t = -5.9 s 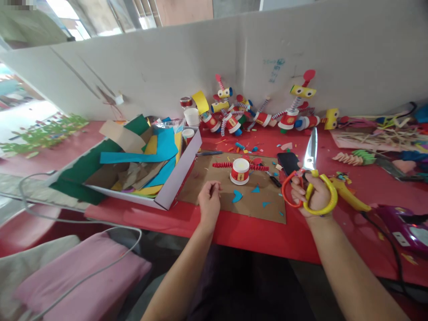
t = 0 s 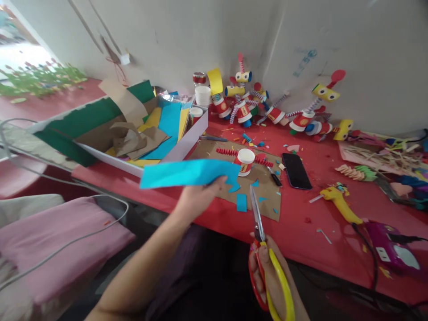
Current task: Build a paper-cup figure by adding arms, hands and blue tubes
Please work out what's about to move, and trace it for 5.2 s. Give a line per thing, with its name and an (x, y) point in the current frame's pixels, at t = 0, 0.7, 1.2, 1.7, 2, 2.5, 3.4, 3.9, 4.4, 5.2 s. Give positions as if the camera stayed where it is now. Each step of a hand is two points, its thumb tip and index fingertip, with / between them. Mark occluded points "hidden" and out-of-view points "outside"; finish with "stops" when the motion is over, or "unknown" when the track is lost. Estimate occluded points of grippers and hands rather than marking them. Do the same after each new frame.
red and yellow scissors: (262, 242) (271, 242) (280, 243) (281, 244) (288, 230) (268, 248) (266, 248) stops
long blue paper strip: (191, 173) (199, 130) (198, 128) (204, 148) stops
small blue paper piece: (241, 203) (241, 203) (241, 203) (244, 205) (255, 191) (257, 199) (263, 198) (261, 199) (255, 199) (253, 201)
left hand: (227, 177)/(222, 185) (203, 135)/(199, 131) (197, 154)/(195, 142) (244, 203)/(245, 199) (254, 191)/(252, 190) (257, 198)/(249, 199) (261, 199)/(253, 203) (259, 201)/(252, 206) (256, 206)/(250, 210) (254, 196)/(249, 201)
right hand: (259, 246)/(249, 245) (263, 250)/(257, 237) (274, 249)/(263, 241) (281, 245)/(265, 249) (289, 238)/(271, 231) (269, 257)/(252, 237) (269, 255)/(253, 250) (270, 256)/(253, 256) (270, 251)/(250, 237) (267, 256)/(250, 250)

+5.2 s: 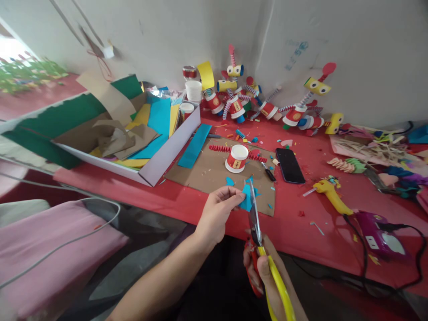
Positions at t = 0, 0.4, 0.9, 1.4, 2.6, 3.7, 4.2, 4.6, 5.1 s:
red and yellow scissors: (258, 245) (259, 245) (260, 245) (262, 244) (268, 251) (261, 253) (257, 252) (257, 254) (270, 248)
left hand: (247, 193)/(243, 198) (249, 200)/(242, 206) (249, 201)/(243, 205) (245, 198)/(238, 203) (245, 200)/(239, 202) (252, 203)/(242, 206) (253, 202)/(243, 205) (252, 202)/(242, 206) (243, 198)/(237, 198)
right hand: (261, 253)/(245, 247) (261, 252)/(245, 248) (262, 253)/(249, 263) (274, 252)/(246, 238) (273, 262)/(254, 249) (268, 260)/(251, 243) (264, 260)/(248, 241) (263, 262)/(246, 245) (283, 260)/(256, 236)

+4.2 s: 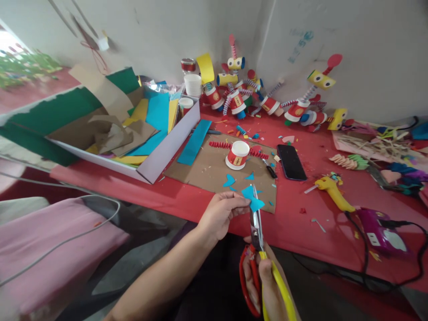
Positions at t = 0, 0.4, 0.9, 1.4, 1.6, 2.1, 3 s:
red and yellow scissors: (258, 250) (258, 251) (271, 246) (271, 249) (271, 251) (272, 254) (274, 251)
small blue paper piece: (253, 198) (253, 199) (245, 198) (244, 198) (245, 204) (244, 206) (247, 197)
left hand: (254, 200)/(244, 202) (253, 200)/(243, 203) (244, 196)/(238, 195) (244, 193)/(243, 192) (245, 198)/(241, 186) (245, 200)/(242, 187) (250, 201)/(244, 202)
right hand: (265, 258)/(249, 239) (265, 260)/(247, 242) (285, 258)/(256, 234) unknown

